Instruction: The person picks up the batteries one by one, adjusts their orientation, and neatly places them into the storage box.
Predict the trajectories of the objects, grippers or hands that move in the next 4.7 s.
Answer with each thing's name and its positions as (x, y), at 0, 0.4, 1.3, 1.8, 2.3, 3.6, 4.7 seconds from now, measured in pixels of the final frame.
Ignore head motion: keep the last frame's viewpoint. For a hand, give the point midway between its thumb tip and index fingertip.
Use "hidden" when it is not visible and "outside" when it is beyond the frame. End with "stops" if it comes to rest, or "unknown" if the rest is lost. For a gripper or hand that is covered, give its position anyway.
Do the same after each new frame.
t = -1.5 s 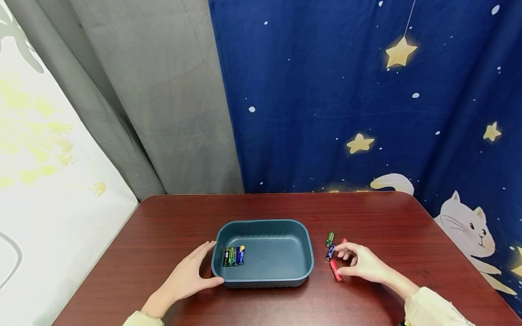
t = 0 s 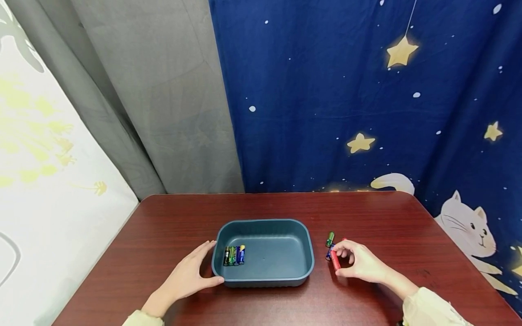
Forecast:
red battery: (335, 261) (327, 246) (290, 231) (267, 237) (254, 245) (246, 254) (248, 255)
right hand: (330, 264) (322, 249) (284, 234) (262, 241) (247, 249) (239, 258) (274, 234)

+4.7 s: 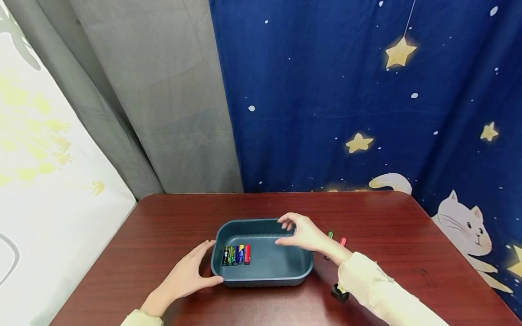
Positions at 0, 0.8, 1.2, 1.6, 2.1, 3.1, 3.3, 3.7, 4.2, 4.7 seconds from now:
red battery: (343, 243) (343, 243) (343, 243) (343, 243) (342, 245) (334, 229) (327, 225) (303, 223) (279, 231) (265, 239)
right hand: (273, 233) (327, 232) (340, 241) (338, 248) (338, 249) (330, 232) (322, 229) (299, 227) (274, 234) (259, 242)

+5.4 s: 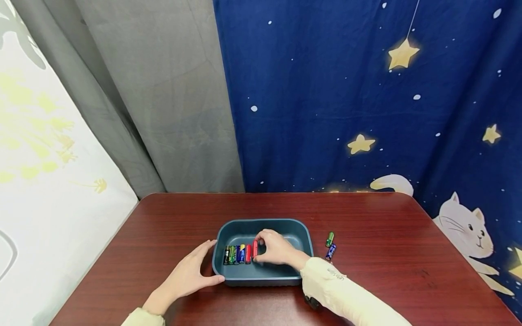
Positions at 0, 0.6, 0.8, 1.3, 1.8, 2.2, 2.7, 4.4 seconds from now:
right hand: (249, 252) (246, 256) (246, 256) (251, 250) (269, 236) (299, 227) (324, 238) (331, 255)

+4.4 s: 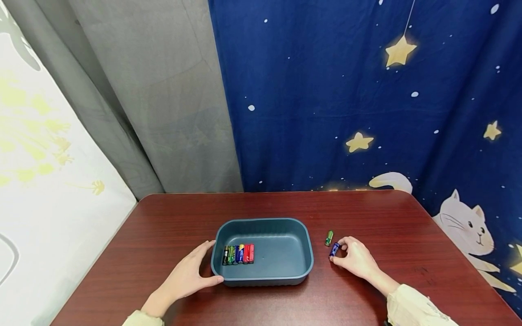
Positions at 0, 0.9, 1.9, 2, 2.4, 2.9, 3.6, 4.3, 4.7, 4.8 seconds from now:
dark blue battery: (334, 250) (314, 225) (268, 236) (264, 237) (258, 246) (257, 253) stops
right hand: (330, 254) (310, 230) (263, 239) (260, 241) (253, 249) (252, 255) (251, 256) (256, 249) (269, 239) (274, 236)

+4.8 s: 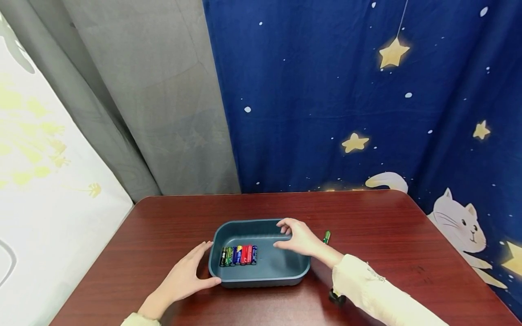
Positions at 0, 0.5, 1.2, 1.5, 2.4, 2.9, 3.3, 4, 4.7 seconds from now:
green battery: (326, 237) (326, 237) (326, 237) (326, 237) (326, 238) (326, 236) (320, 225) (294, 224) (272, 236)
right hand: (271, 236) (294, 232) (321, 234) (325, 238) (322, 241) (322, 239) (316, 229) (288, 227) (267, 238)

